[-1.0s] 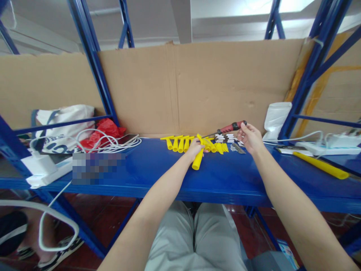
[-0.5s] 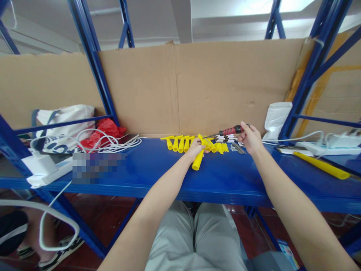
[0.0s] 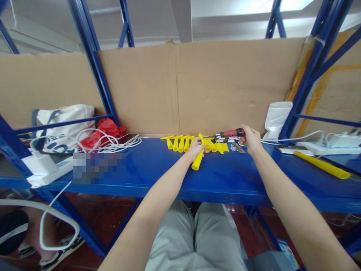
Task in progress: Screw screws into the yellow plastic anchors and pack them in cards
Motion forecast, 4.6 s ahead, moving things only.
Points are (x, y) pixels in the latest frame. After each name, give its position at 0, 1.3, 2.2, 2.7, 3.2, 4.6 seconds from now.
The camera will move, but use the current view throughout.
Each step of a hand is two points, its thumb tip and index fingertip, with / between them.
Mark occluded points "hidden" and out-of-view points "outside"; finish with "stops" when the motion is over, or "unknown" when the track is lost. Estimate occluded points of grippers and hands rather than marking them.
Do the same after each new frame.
red and black screwdriver: (231, 133) (221, 149) (219, 155) stops
black and white packaging card: hidden hidden (244, 140) (244, 141) (245, 141) (215, 138)
right hand: (240, 124)/(244, 131) (228, 142)/(232, 149) (240, 145)/(248, 142) (242, 145)/(245, 141) (243, 143)/(245, 141) (223, 145)/(227, 142)

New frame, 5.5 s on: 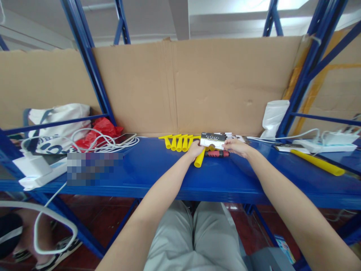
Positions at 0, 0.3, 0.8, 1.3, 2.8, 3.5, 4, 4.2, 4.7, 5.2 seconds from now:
yellow plastic scraper handle: (201, 156) (199, 155) (201, 154) (196, 145) (208, 149) (216, 158) stops
black and white packaging card: (213, 141) (218, 133) (220, 130) (219, 133) (205, 139) (208, 136) (212, 132) (210, 132) (207, 134) (204, 138)
left hand: (204, 149)/(207, 143) (203, 147)/(202, 141) (202, 144)/(200, 139) (189, 136)/(187, 134) (196, 134)/(196, 131) (200, 133)/(205, 131) (202, 129)/(204, 129) (206, 134)/(206, 133) (204, 135)/(202, 133) (200, 139)/(194, 130)
right hand: (219, 147)/(224, 145) (223, 139)/(229, 139) (227, 137)/(231, 136) (227, 137)/(229, 136) (211, 140)/(216, 140) (216, 136)/(219, 137) (219, 133)/(221, 135) (219, 134)/(220, 135) (217, 135)/(219, 136) (217, 136)/(218, 137)

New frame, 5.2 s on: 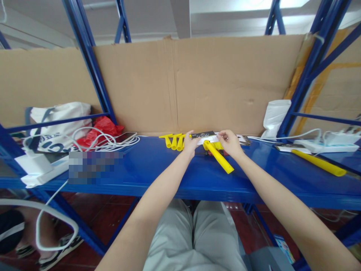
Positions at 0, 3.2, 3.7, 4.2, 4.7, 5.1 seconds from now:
yellow plastic scraper handle: (218, 156) hidden (313, 160) stops
black and white packaging card: (204, 138) hidden (284, 146) stops
yellow plastic scraper handle: hidden hidden (203, 139) (203, 139) (200, 140) (203, 132)
left hand: (201, 138)/(195, 129) (205, 146)/(204, 142) (209, 151)/(208, 151) (207, 146)/(207, 142) (205, 145)/(203, 140) (205, 137)/(204, 131)

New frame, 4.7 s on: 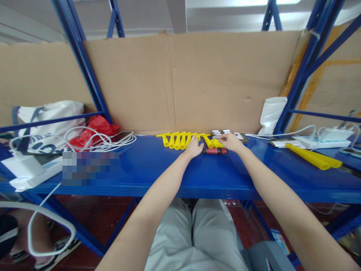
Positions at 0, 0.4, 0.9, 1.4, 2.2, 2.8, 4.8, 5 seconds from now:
yellow plastic scraper handle: (197, 138) (201, 130) (215, 131) (218, 130) (213, 136) (203, 142) stops
left hand: (202, 143)/(200, 138) (203, 135)/(201, 129) (208, 132)/(207, 138) (204, 136)/(205, 138) (205, 143)/(207, 138) (204, 144)/(205, 141) stops
right hand: (220, 140)/(218, 141) (219, 138)/(217, 137) (229, 126)/(222, 131) (235, 125)/(230, 125) (226, 131)/(223, 127) (215, 139)/(208, 139) unknown

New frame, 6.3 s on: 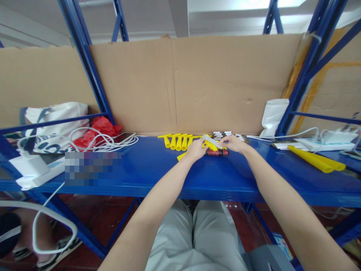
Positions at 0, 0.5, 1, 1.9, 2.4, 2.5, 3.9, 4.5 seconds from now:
left hand: (207, 147)/(206, 140) (206, 145)/(207, 137) (207, 146)/(209, 138) (207, 145)/(213, 139) (207, 146)/(214, 140) stops
right hand: (219, 145)/(220, 147) (217, 144)/(218, 146) (214, 143)/(219, 145) (214, 143)/(215, 144) (216, 142)/(216, 145) (219, 140)/(217, 144) (233, 134)/(231, 135) (229, 135)/(227, 135)

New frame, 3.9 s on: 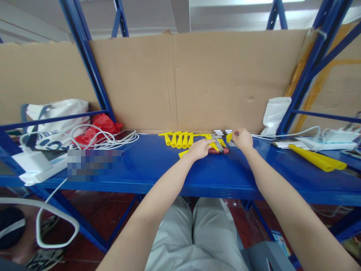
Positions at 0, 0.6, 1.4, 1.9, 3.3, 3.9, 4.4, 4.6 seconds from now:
small yellow clamp plate: (229, 138) (230, 139) (217, 139) (216, 140) stops
right hand: (234, 133)/(232, 133) (230, 133)/(228, 134) (213, 138)/(217, 139) (211, 139)/(216, 142) (219, 136)/(218, 139) (235, 139)/(234, 140) (232, 145)/(230, 145) (232, 144)/(230, 145)

